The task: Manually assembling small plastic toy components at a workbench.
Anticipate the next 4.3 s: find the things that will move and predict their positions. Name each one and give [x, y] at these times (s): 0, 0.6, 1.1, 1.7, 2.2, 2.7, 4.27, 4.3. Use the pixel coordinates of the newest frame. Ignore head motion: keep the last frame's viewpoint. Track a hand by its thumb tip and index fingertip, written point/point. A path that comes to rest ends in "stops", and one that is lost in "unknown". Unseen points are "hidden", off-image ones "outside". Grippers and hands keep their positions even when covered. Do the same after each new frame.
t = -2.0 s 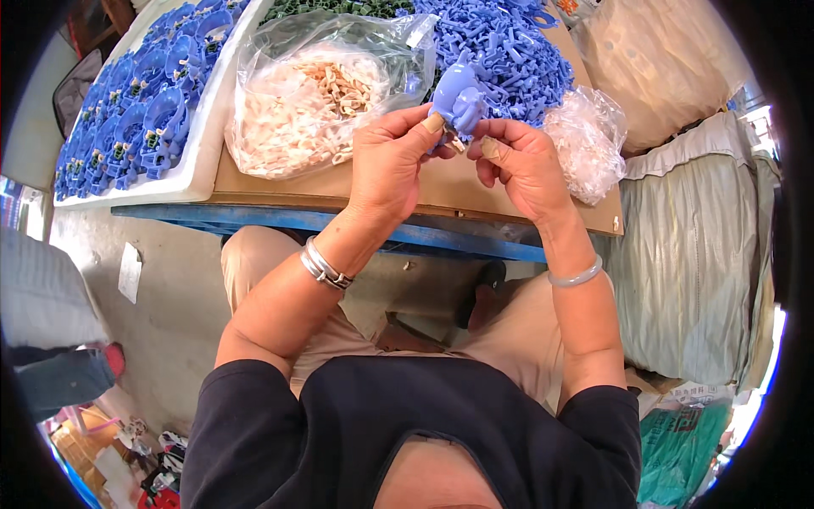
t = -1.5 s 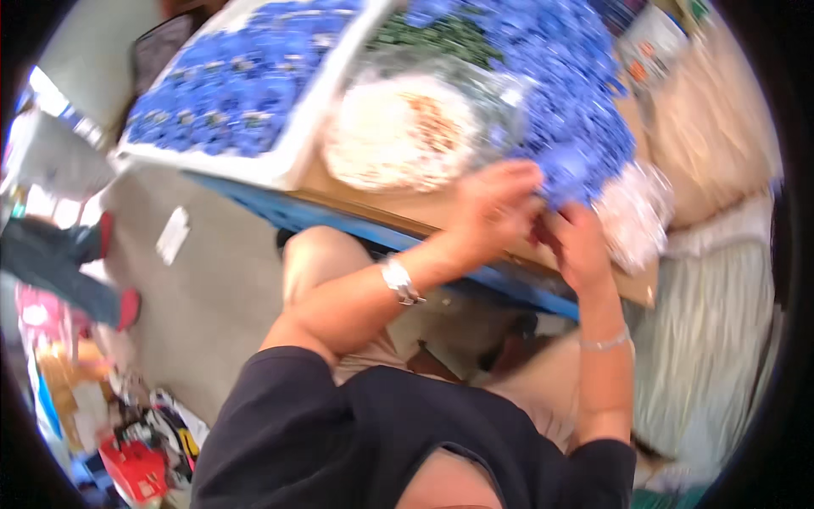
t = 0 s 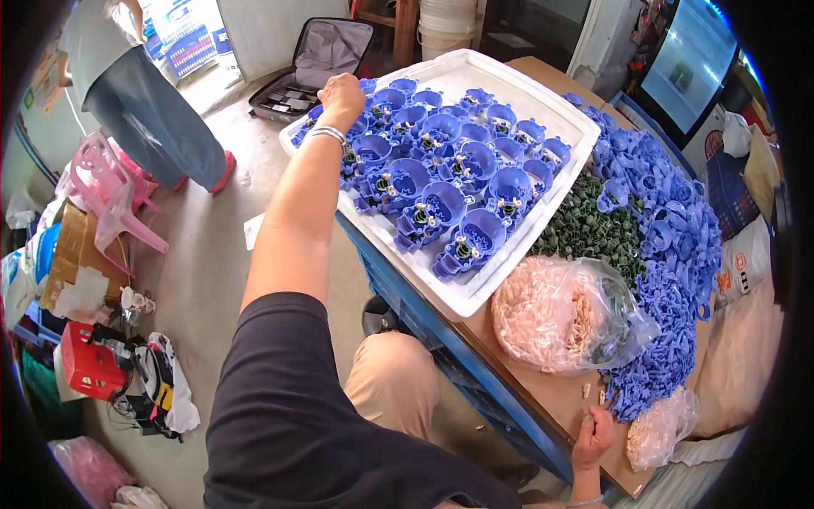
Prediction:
blue plastic toy shell: [613, 195] [613, 195] [613, 195] [606, 193] [624, 203] [566, 326] [620, 367] [623, 373]
left hand: [354, 91]/[351, 90] [383, 48]/[383, 38] [554, 453]/[567, 446] [563, 434]/[564, 434] [561, 380]/[575, 380] [562, 338]/[578, 320] [611, 370]/[623, 373] [613, 376]/[625, 378]
right hand: [590, 421]/[592, 411] [587, 417]/[588, 409] [590, 405]/[590, 397] [622, 211]/[617, 200] [631, 230]/[630, 213] [603, 359]/[597, 346] [622, 411]/[628, 400] [623, 416]/[629, 406]

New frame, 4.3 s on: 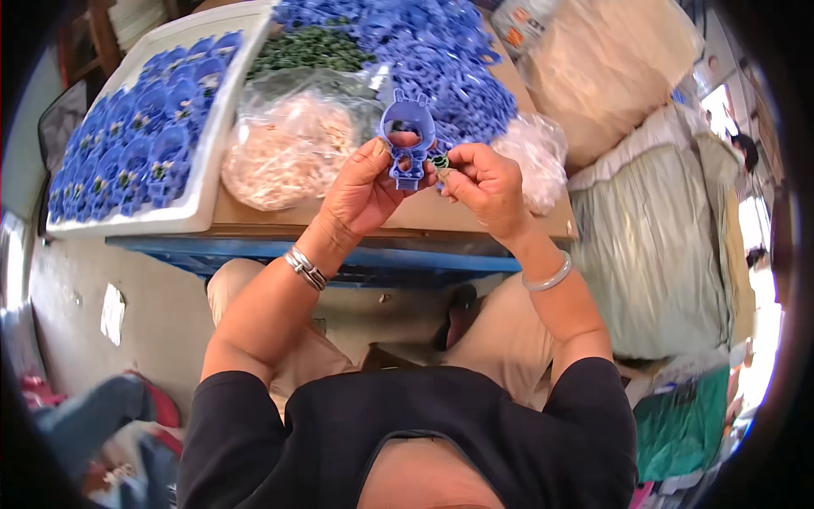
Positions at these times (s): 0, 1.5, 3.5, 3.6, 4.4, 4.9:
blue plastic toy shell: [407, 139] [441, 174] [423, 196] [426, 195] [430, 168] [441, 180]
small dark green plastic insert: [440, 162] [443, 196] hidden hidden [428, 186] [440, 202]
left hand: [385, 145]/[410, 140] [433, 182]/[449, 170] [423, 160]/[437, 157] [424, 160]/[439, 157] [410, 159]/[436, 156] [429, 178]/[447, 170]
right hand: [450, 173]/[447, 160] [460, 200]/[458, 193] [328, 134]/[326, 135] [329, 132]/[328, 133] [473, 183]/[466, 173] [465, 195]/[464, 194]

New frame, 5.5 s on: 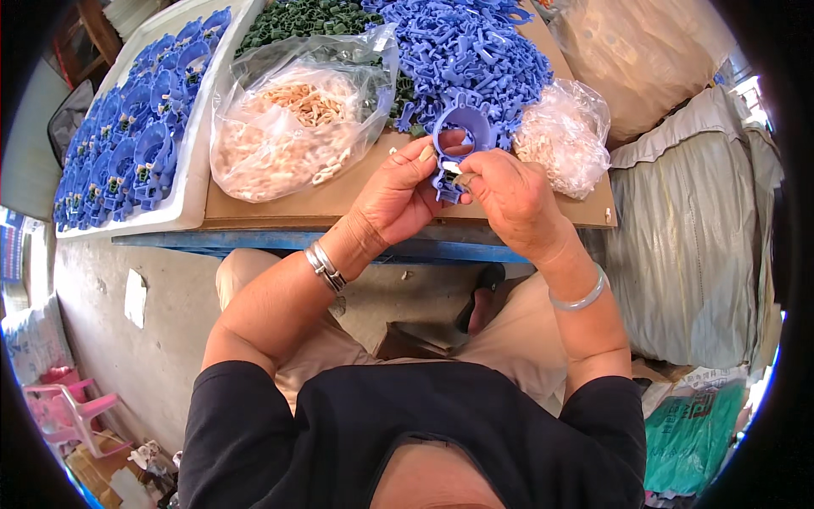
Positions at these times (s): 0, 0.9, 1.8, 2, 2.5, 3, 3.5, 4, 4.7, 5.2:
blue plastic toy shell: [459, 148] [457, 145] [462, 157] [459, 168] [458, 171] [462, 158] [462, 148] [452, 139] [449, 135] [434, 135]
small dark green plastic insert: [450, 179] hidden [446, 180] [444, 187] [444, 190] [448, 184] hidden hidden [434, 159] hidden
small cream plastic toy limb: [452, 167] [450, 164] [451, 168] [453, 168] [447, 169] [451, 168] [448, 165] [437, 156] [428, 144] hidden
left hand: [434, 147]/[459, 136] [434, 149]/[458, 136] [432, 143]/[464, 143] [438, 149]/[465, 156] [440, 153]/[459, 164] [436, 143]/[462, 151] [434, 145]/[463, 138] [422, 137]/[444, 127] [417, 134]/[442, 128] [415, 142]/[435, 135]
right hand: [474, 183]/[468, 168] [462, 179]/[460, 166] [480, 183]/[471, 171] [487, 187]/[471, 170] [474, 195]/[463, 177] [474, 178]/[464, 168] [469, 169]/[464, 162] [469, 165]/[459, 153] [576, 134]/[572, 132] [579, 125]/[573, 118]

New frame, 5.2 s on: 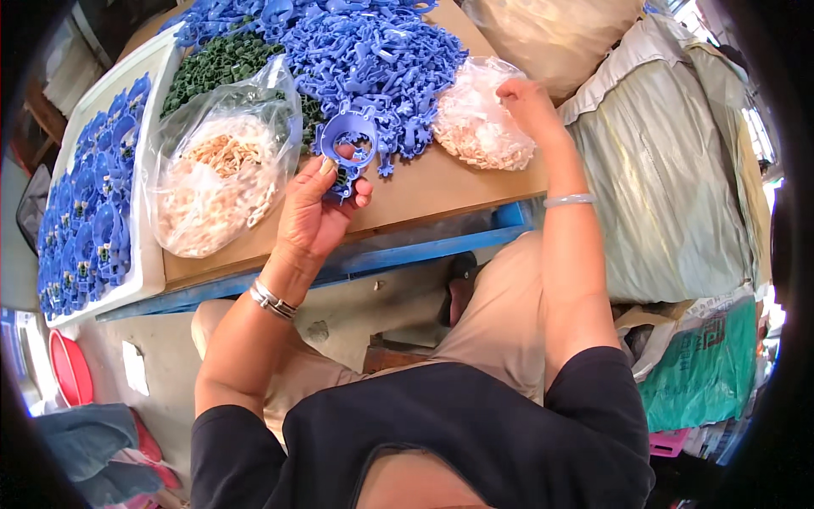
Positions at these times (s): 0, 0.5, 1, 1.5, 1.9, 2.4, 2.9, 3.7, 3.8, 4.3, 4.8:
small dark green plastic insert: hidden hidden hidden hidden hidden [343, 168] [347, 164] [358, 165] stops
small cream plastic toy limb: hidden hidden hidden hidden hidden hidden [336, 154] [348, 158] stops
left hand: [329, 162]/[349, 150] [324, 162]/[345, 146] [323, 159]/[346, 145] [323, 161]/[340, 143] [333, 159]/[345, 142] [329, 157]/[339, 141] [324, 154]/[339, 134] [341, 157]/[349, 138] stops
right hand: [504, 95]/[497, 90] [497, 102]/[493, 84] [493, 107]/[490, 109] [488, 113]/[487, 107] [502, 66]/[499, 74] [391, 146]/[374, 141] [391, 157]/[376, 148] [392, 164]/[377, 150] [396, 161]/[382, 150] [385, 162]/[386, 155] [393, 163]/[385, 154]

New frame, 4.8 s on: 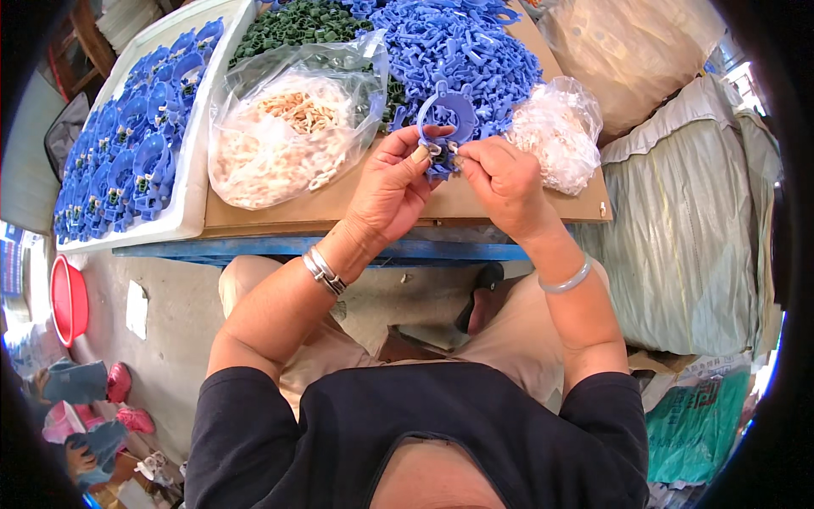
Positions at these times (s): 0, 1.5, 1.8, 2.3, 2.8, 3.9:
left hand: [427, 147]/[434, 127] [434, 158]/[438, 130] [435, 157]/[436, 129] [444, 166]/[446, 136] [433, 156]/[438, 128] [434, 158]/[436, 127]

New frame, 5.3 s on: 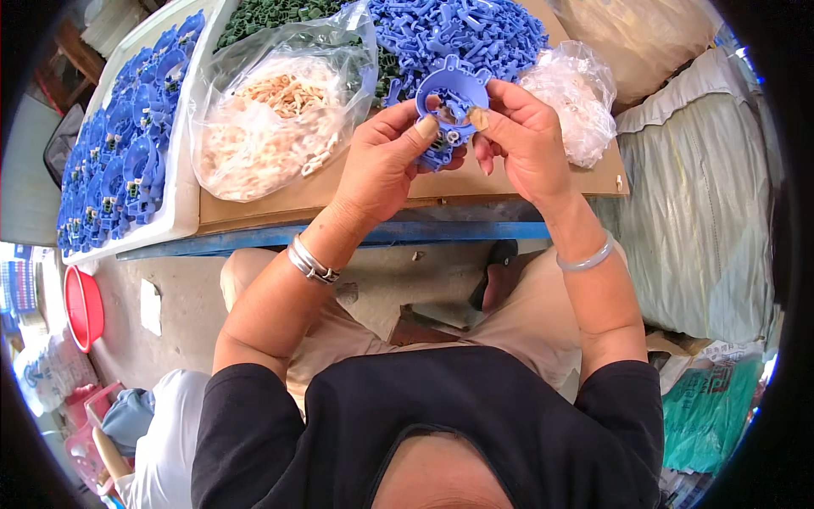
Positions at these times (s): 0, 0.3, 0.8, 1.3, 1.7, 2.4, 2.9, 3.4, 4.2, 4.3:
blue plastic toy shell: [448, 112] [442, 119] [448, 111] [434, 100] [418, 106] [408, 88] [418, 79] [428, 95] [422, 122] [422, 122]
small dark green plastic insert: [438, 144] [430, 150] [421, 141] [413, 133] [406, 127] [400, 109] hidden hidden [409, 135] [410, 135]
small cream plastic toy limb: [453, 136] [444, 142] hidden hidden hidden hidden hidden hidden [430, 133] [430, 132]
left hand: [430, 116]/[444, 106] [429, 120]/[437, 112] [435, 157]/[448, 127] [422, 132]/[418, 106] [395, 108]/[407, 109] [380, 96]/[391, 91] [393, 95]/[404, 81] [405, 102]/[412, 94] [402, 110]/[408, 117] [403, 111]/[408, 118]
right hand: [481, 111]/[467, 92] [471, 119]/[460, 108] [470, 115]/[465, 117] [474, 97]/[468, 93] [454, 65]/[444, 44] [451, 99]/[442, 89] [450, 107]/[440, 99] [453, 116]/[444, 101] stops

